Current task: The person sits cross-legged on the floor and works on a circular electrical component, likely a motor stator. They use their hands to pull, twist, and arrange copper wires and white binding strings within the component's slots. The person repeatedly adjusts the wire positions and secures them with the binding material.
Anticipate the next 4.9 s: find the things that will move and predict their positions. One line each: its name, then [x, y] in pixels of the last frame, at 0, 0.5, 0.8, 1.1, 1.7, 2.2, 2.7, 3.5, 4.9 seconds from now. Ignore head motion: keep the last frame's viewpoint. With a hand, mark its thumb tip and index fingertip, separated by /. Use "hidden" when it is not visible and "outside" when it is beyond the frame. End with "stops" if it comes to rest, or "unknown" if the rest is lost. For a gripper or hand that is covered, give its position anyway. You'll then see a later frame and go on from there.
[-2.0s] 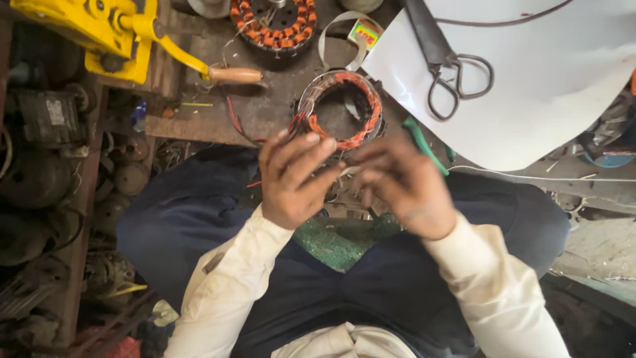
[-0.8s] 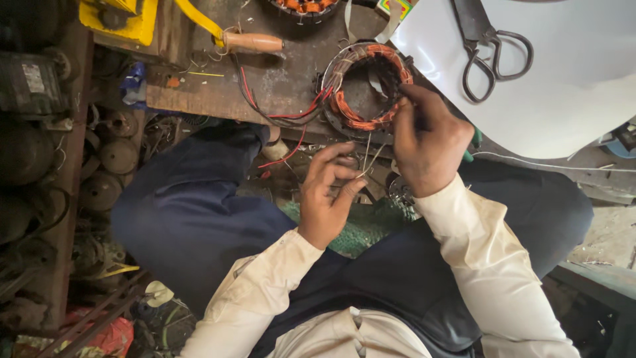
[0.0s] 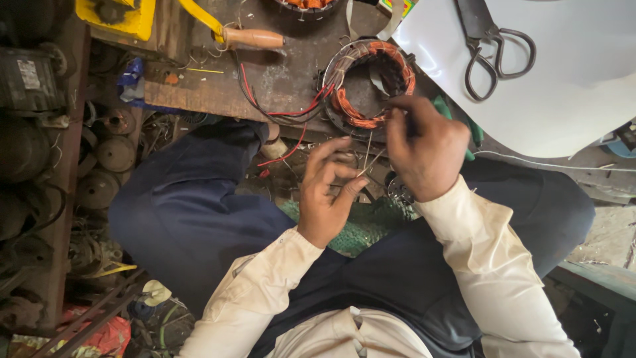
ring-shaped stator with copper windings and red leads: [369, 86] [369, 86] [367, 85] [369, 87] [366, 90] [362, 89] [362, 93] [374, 108] [385, 80]
white binding string: [368, 161] [362, 138] [348, 137] [340, 142] [334, 124] [304, 172] [341, 176] [332, 197] [399, 137]
left hand: [365, 180]/[355, 175] [357, 174]/[351, 166] [364, 173]/[358, 165] [344, 186]/[330, 167] [357, 156]/[358, 153] [284, 209]/[300, 201] [315, 213]/[324, 206] [338, 247]/[341, 247] [351, 123]/[349, 111]
right hand: [397, 108]/[395, 101] [432, 105]/[430, 97] [373, 160]/[361, 136] [365, 131]/[370, 117] [360, 129]/[375, 121] [356, 135]/[370, 117] [351, 137]/[372, 117] [359, 184]/[351, 162] [481, 139]/[504, 117]

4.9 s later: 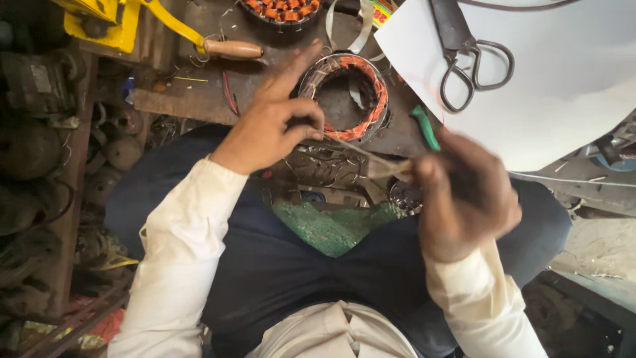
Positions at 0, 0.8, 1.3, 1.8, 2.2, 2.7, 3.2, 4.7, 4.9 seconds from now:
ring-shaped stator with copper windings and red leads: [344, 97] [343, 140] [342, 144] [346, 144] [346, 130] [331, 111] [322, 105] stops
white binding string: [358, 151] [397, 177] [371, 180] [371, 180] [371, 180] [339, 153] [325, 139] [294, 185] [287, 166]
left hand: [320, 136]/[316, 125] [313, 182]/[318, 176] [312, 184]/[319, 180] [313, 184]/[318, 182] [318, 175]/[322, 169] [326, 149]/[318, 141] [324, 139]/[314, 130] [281, 199]/[292, 206] [269, 186]/[290, 155]
right hand: [423, 155]/[442, 135] [356, 184]/[360, 191] [357, 187]/[360, 194] [353, 192]/[352, 181] [350, 181]/[339, 159] [326, 181]/[342, 182] [328, 156]/[337, 138] [317, 149]/[326, 130] [323, 147]/[325, 128]

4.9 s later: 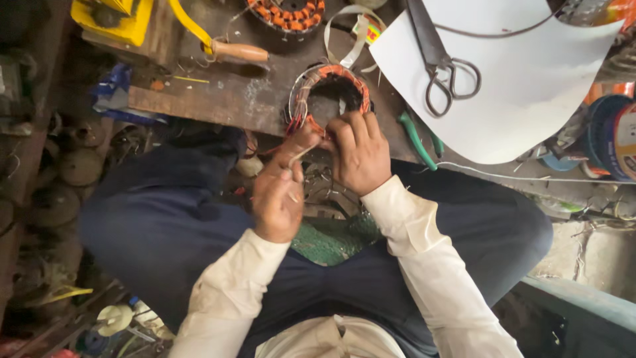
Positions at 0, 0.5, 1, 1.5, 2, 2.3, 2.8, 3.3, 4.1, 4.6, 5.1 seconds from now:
ring-shaped stator with copper windings and red leads: [331, 101] [328, 107] [326, 107] [328, 110] [328, 110] [328, 110] [340, 93] [339, 100] [337, 154] stops
white binding string: [303, 153] [313, 168] [314, 192] [317, 168] [281, 216] [341, 151] [371, 151] [364, 161] [353, 176] stops
thin copper wire needle: hidden hidden hidden hidden hidden [300, 200] [336, 168] [342, 173] [349, 179] [355, 178] [364, 174]
left hand: [285, 173]/[304, 145] [275, 180]/[287, 188] [283, 188]/[295, 197] [304, 224]/[294, 215] [173, 266]/[163, 275] [264, 176]/[264, 145] [361, 133]/[358, 114] [343, 136]/[334, 129] [320, 191]/[328, 194] stops
right hand: [327, 142]/[331, 123] [325, 141]/[335, 129] [330, 142]/[332, 121] [305, 231]/[292, 205] [300, 218]/[304, 209] [334, 199]/[338, 187] [368, 180]/[373, 169] [408, 126]/[409, 111] [361, 196]/[361, 184] [365, 194]/[367, 182] [369, 192]/[371, 180]

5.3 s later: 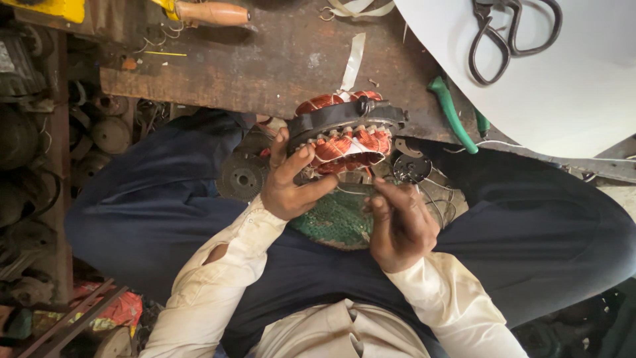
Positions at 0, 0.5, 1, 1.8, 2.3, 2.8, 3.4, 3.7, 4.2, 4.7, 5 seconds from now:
ring-shaped stator with copper windings and red leads: [344, 132] [346, 130] [338, 93] [329, 92] [334, 84] [336, 88] [336, 87] [332, 78] [332, 87] stops
white binding string: [350, 191] [350, 191] [332, 167] [304, 128] [314, 134] [317, 145] [316, 158] [303, 174] [309, 146] [315, 149] [319, 150]
thin copper wire needle: [371, 172] [351, 182] hidden hidden hidden hidden hidden hidden hidden hidden hidden
left hand: [324, 176]/[335, 184] [327, 176]/[336, 180] [330, 155]/[328, 146] [315, 149]/[283, 137] [308, 157]/[301, 150] [308, 165]/[300, 168] [300, 169]/[308, 172] [271, 199]/[274, 192] [314, 153]/[281, 149] [316, 166]/[310, 159] [317, 161]/[309, 156]
right hand: [377, 192]/[380, 179] [359, 199]/[361, 187] [346, 145]/[330, 122] [337, 136]/[342, 123] [337, 129]/[345, 119] [339, 130]/[347, 118] [339, 136]/[348, 115] [339, 132]/[345, 111] [336, 146]/[342, 120] [336, 131]/[349, 120] [338, 134]/[350, 117]

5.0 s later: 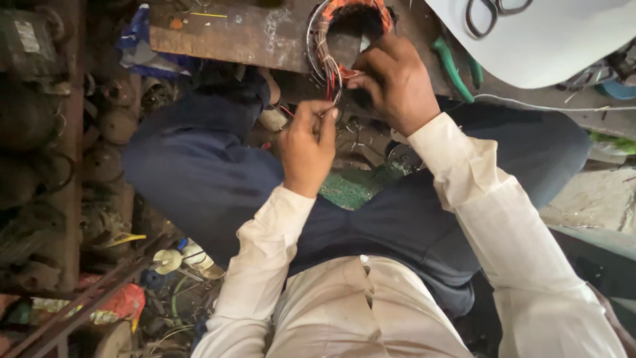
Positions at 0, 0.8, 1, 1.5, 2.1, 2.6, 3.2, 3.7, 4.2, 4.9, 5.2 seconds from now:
ring-shaped stator with copper windings and red leads: [350, 38] [365, 28] [362, 34] [366, 36] [372, 34] [373, 31] [351, 36] stops
white binding string: [338, 94] [351, 87] [346, 85] [340, 100] [335, 102] [344, 93] [323, 52] [312, 66] [331, 104] [342, 119] [354, 112]
thin copper wire needle: hidden hidden hidden hidden hidden hidden [315, 114] hidden hidden hidden [333, 129]
left hand: [333, 110]/[326, 107] [352, 66]/[338, 59] [350, 71]/[336, 64] [354, 150]/[345, 128] [349, 66]/[354, 38] [342, 48]/[345, 36] [250, 37]/[246, 32] [351, 81]/[317, 79] [305, 91]/[309, 42] [333, 108]/[349, 79] [350, 127]/[352, 116]
right hand: [351, 86]/[363, 68] [360, 84]/[360, 71] [355, 89]/[359, 71] [344, 119]/[337, 129] [333, 138]/[332, 128] [335, 142]/[334, 129] [334, 137]/[330, 118] [326, 142]/[328, 132] [336, 139]/[334, 126] [339, 151]/[341, 132] [354, 151]/[348, 135]

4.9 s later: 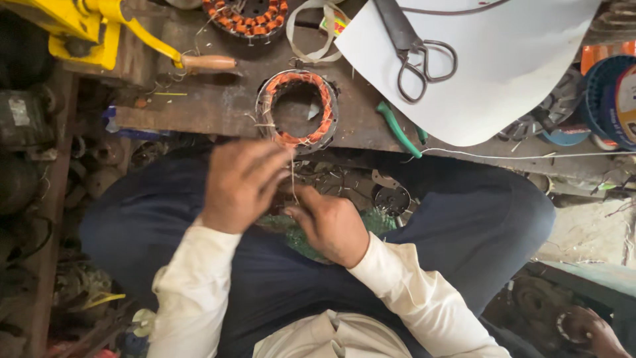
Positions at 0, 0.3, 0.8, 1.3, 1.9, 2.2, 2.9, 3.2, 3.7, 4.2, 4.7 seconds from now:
white binding string: [293, 179] [303, 172] [305, 173] [299, 170] [303, 167] [304, 166] [301, 172] [297, 172] [294, 172] [300, 171] [300, 169]
thin copper wire needle: hidden [285, 189] [297, 198] [300, 193] [290, 216] [306, 193] [314, 189] [312, 191] [299, 195] [308, 192] [311, 193]
left hand: [281, 172]/[288, 150] [300, 187]/[300, 177] [309, 201]/[310, 181] [310, 189]/[291, 157] [306, 191]/[284, 158] [310, 195]/[285, 158] [304, 198]/[302, 196] [297, 197]/[288, 189] [286, 193]/[281, 182] [280, 186]/[273, 175] [299, 193]/[299, 188]
right hand: [292, 209]/[293, 191] [308, 207]/[301, 192] [320, 212]/[320, 199] [315, 196]/[315, 186] [318, 188]/[325, 181] [318, 186]/[323, 181] [328, 182]/[333, 177] [328, 188]/[332, 187] [311, 196]/[310, 186] [320, 194]/[319, 191] [319, 192]/[318, 187]

